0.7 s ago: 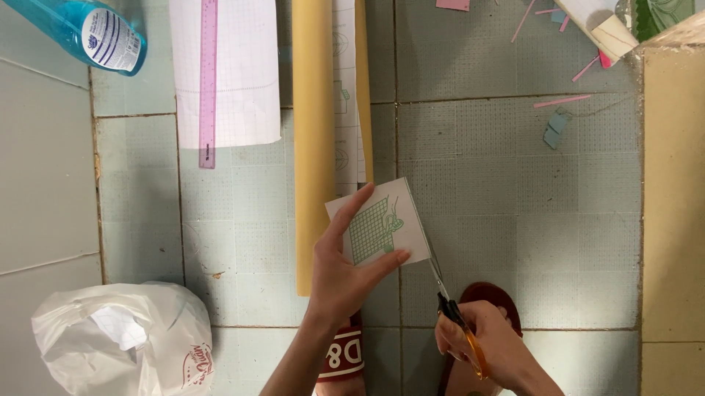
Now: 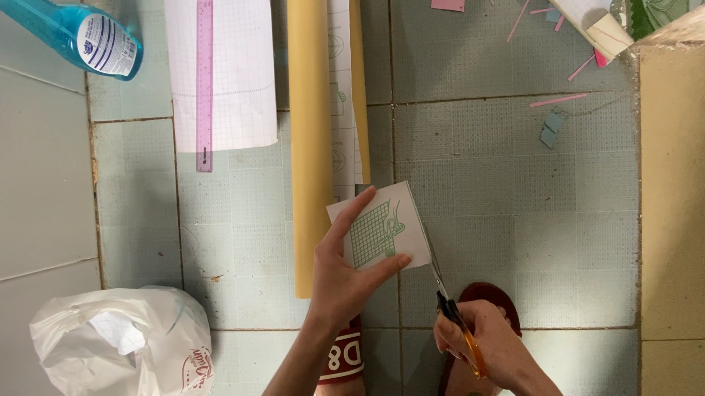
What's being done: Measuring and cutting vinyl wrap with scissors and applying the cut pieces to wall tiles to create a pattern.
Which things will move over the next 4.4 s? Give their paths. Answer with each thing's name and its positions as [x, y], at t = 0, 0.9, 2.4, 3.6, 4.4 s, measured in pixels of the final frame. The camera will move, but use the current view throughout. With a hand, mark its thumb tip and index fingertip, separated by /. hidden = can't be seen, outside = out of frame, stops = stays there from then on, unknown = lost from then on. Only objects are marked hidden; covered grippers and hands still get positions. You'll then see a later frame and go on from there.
white square piece with green drawing: [379, 230] [379, 230] [384, 234] [385, 236] [389, 243]
left hand: [408, 265]/[370, 191] [408, 267]/[372, 191] [412, 271]/[379, 194] [411, 272]/[378, 197] [416, 280]/[386, 203]
right hand: [438, 321]/[448, 351] [433, 322]/[452, 355] [432, 318]/[446, 350] [427, 313]/[440, 346] [429, 308]/[439, 341]

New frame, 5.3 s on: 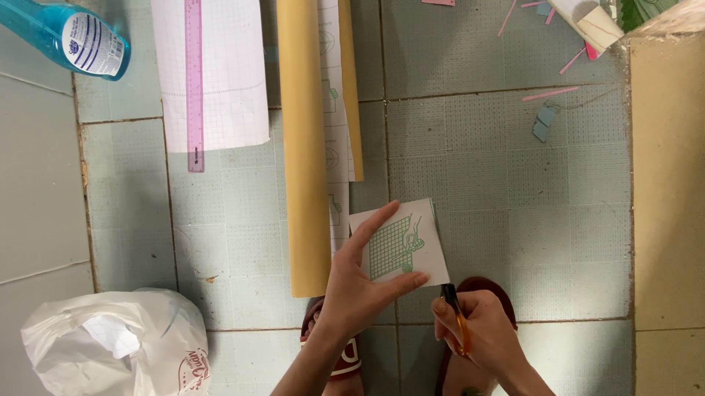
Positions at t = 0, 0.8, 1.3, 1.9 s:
white square piece with green drawing: [399, 246] [402, 253] [403, 257] [409, 259]
left hand: [426, 284]/[396, 206] [426, 290]/[403, 211] [428, 295]/[405, 213] [433, 297]/[410, 216]

